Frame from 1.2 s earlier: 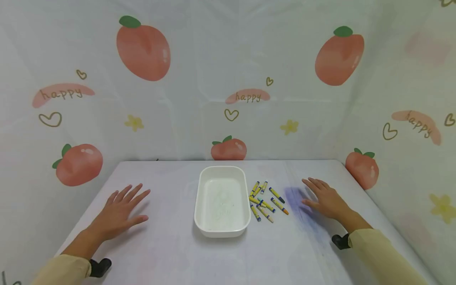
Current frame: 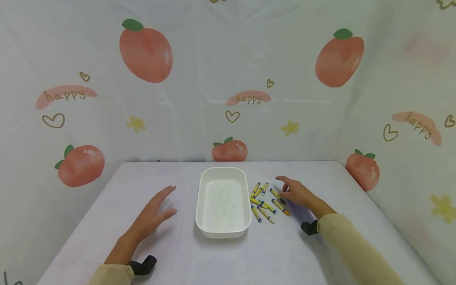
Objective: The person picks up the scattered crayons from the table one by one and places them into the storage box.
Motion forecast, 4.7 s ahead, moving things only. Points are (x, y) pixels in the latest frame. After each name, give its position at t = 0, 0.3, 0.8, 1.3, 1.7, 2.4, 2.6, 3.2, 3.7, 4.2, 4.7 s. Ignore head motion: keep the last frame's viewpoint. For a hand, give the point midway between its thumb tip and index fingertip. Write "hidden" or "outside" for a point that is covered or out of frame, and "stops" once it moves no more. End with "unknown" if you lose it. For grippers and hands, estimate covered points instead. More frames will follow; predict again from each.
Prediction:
dark green crayon in yellow wrapper: (277, 196) (277, 196) (277, 196) (277, 195) (274, 188) (266, 177) (261, 173) (247, 174) (237, 174) (229, 176) (223, 183)
left hand: (172, 200) (179, 198) (191, 200) (197, 201) stops
right hand: (275, 188) (272, 189) (271, 191) (272, 192) (272, 187) (263, 175) (258, 173) (243, 173) (233, 173) (224, 176) (220, 184)

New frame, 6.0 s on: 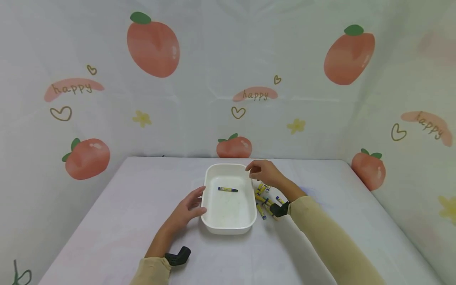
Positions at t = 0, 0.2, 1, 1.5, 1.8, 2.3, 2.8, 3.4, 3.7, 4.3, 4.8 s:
orange crayon in yellow wrapper: (282, 203) (282, 203) (282, 203) (286, 204) (286, 205) (284, 203) (282, 195) (270, 185) (264, 179) (250, 173) (239, 172)
right hand: (247, 174) (253, 177) (271, 192) (276, 201) (278, 202) (277, 200) (275, 190) (265, 181) (258, 176) (243, 170) (232, 170)

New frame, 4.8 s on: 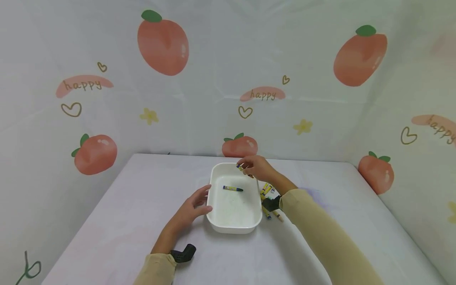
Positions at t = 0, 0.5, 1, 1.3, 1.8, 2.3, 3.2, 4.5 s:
orange crayon in yellow wrapper: (245, 172) (240, 173) (237, 175) stops
right hand: (238, 169) (232, 171) (231, 174) (231, 174) (237, 170) (249, 169) (264, 187) (273, 202)

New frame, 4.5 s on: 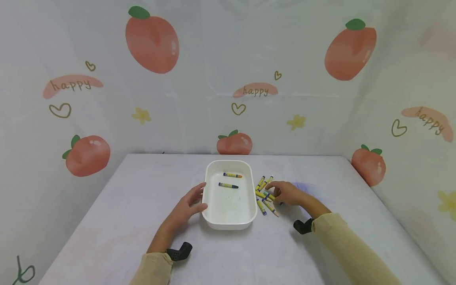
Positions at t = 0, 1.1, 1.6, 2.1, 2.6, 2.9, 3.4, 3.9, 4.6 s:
light blue crayon in yellow wrapper: (272, 198) (260, 167) (248, 162) (236, 164) (230, 169) (230, 172) (226, 178) stops
right hand: (268, 198) (257, 166) (243, 161) (231, 164) (225, 168) (226, 171) (229, 168) (239, 167) (253, 175)

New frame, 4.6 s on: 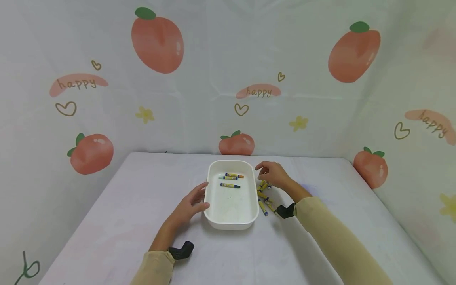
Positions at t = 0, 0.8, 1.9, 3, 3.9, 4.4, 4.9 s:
yellow-wrapped crayon with blue bands: (261, 195) (262, 194) (264, 187) (260, 180) (245, 168) (230, 171) (226, 177)
right hand: (255, 175) (257, 187) (263, 189) (257, 182) (240, 169) (226, 173) (224, 179)

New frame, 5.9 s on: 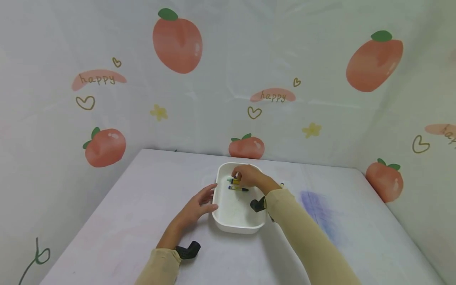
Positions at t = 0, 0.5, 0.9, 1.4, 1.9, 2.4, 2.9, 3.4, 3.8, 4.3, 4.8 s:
right hand: (234, 183) (235, 183) (235, 184) (235, 183) (235, 180) (242, 172) (258, 177) (268, 191) (271, 202) (273, 211) (277, 212)

